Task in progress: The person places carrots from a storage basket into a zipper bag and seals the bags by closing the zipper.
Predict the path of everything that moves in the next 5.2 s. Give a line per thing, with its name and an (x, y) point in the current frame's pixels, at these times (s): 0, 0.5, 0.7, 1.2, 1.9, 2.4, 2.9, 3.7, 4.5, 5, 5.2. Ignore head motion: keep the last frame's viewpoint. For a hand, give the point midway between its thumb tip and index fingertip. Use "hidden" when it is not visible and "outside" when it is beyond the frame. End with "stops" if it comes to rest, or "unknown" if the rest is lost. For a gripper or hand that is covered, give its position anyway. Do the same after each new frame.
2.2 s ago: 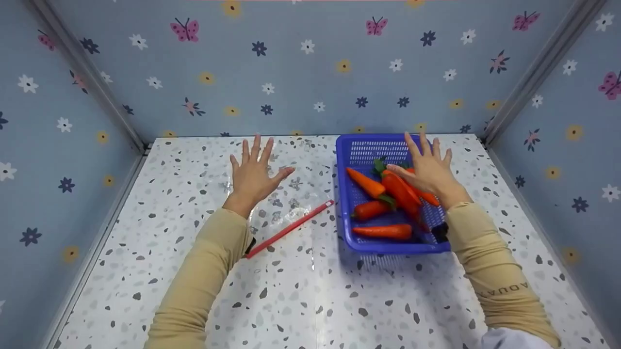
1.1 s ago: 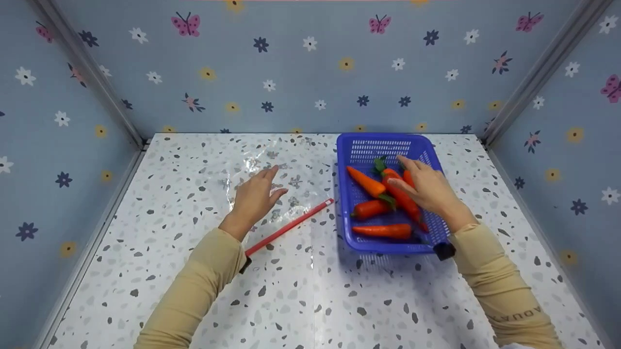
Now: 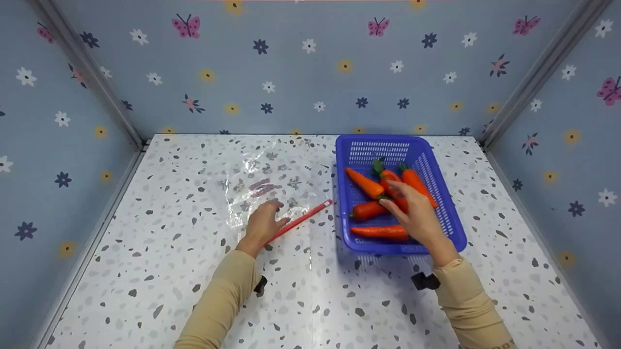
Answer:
clear zipper bag with red seal: (274, 192) (274, 192) (274, 192) (274, 193) (274, 203) (279, 212) (284, 213) (298, 213) stops
left hand: (279, 208) (281, 215) (282, 217) (282, 218) (290, 212) (305, 209) (314, 204) (299, 189) stops
right hand: (377, 188) (365, 196) (359, 196) (346, 197) (333, 198) (327, 199) (324, 197) (338, 202) (361, 209) (381, 209) (384, 210)

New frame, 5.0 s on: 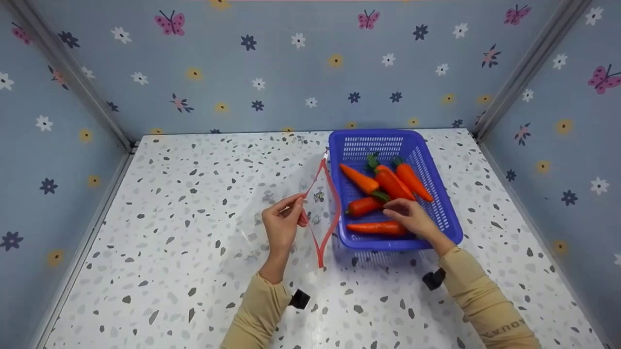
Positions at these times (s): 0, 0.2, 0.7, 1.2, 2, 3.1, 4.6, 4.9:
orange carrot with green leaves: (379, 228) (379, 228) (381, 226) (381, 230) (387, 216) (369, 213) (307, 209) (307, 209)
right hand: (377, 205) (379, 206) (381, 218) (387, 227) (392, 214) (376, 211) (329, 183) (334, 172)

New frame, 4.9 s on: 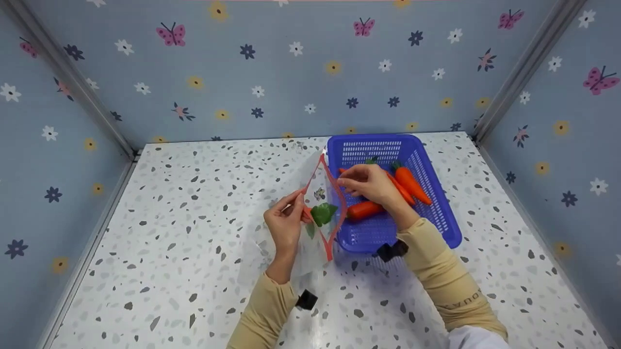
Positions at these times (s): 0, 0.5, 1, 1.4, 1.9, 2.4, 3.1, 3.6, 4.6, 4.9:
long red-orange pepper: (396, 198) (396, 198) (396, 198) (396, 198) (396, 198) (397, 199) (394, 199) (388, 190) (361, 197) (353, 204)
right hand: (332, 176) (349, 159) (364, 159) (373, 166) (379, 174) (378, 180) (377, 173) (370, 160) (339, 167) (328, 176)

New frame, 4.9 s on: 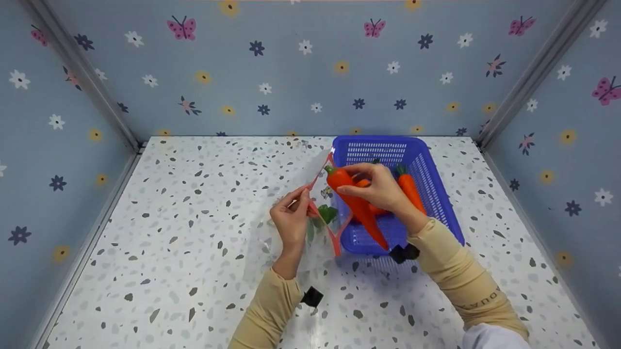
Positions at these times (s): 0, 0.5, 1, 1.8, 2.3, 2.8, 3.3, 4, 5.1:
long red-orange pepper: (358, 205) (357, 213) (339, 206) (267, 254) stops
orange carrot with green leaves: (381, 186) (381, 186) (381, 186) (381, 186) (381, 186) (381, 186) (381, 186) (396, 188) (397, 188)
right hand: (333, 175) (326, 189) (317, 198) (339, 177) (363, 162) (374, 161) (380, 164) (383, 175) (381, 177)

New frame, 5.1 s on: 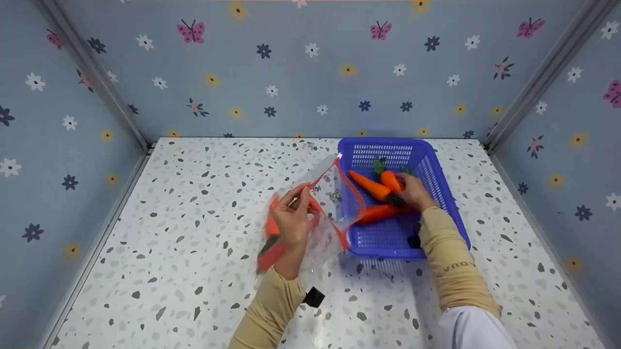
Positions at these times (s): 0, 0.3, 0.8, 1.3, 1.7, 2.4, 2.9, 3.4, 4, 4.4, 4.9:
orange carrot with green leaves: (401, 190) (402, 185) (397, 172) (383, 165) (382, 171) (381, 194) (366, 205) (351, 210) (336, 214) (332, 217) (332, 217)
right hand: (387, 179) (388, 174) (386, 160) (375, 157) (376, 165) (375, 191) (364, 203) (345, 209) (327, 196) (332, 179) (353, 157)

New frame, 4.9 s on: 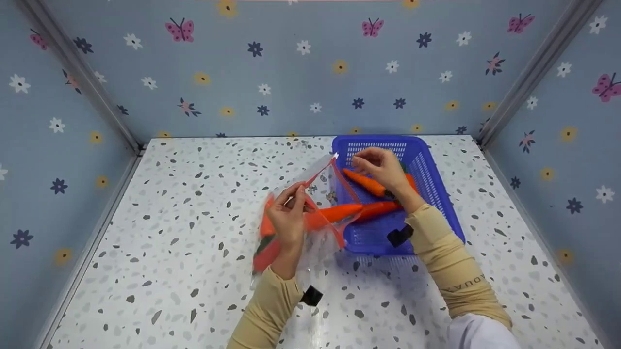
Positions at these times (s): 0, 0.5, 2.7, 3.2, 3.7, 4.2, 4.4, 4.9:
orange carrot with dark stem: (367, 183) (367, 183) (367, 183) (366, 177) (367, 167) (367, 159) (367, 160) (362, 179)
right hand: (347, 155) (360, 151) (375, 183) (373, 180) (375, 171) (377, 163) (377, 163) (375, 177)

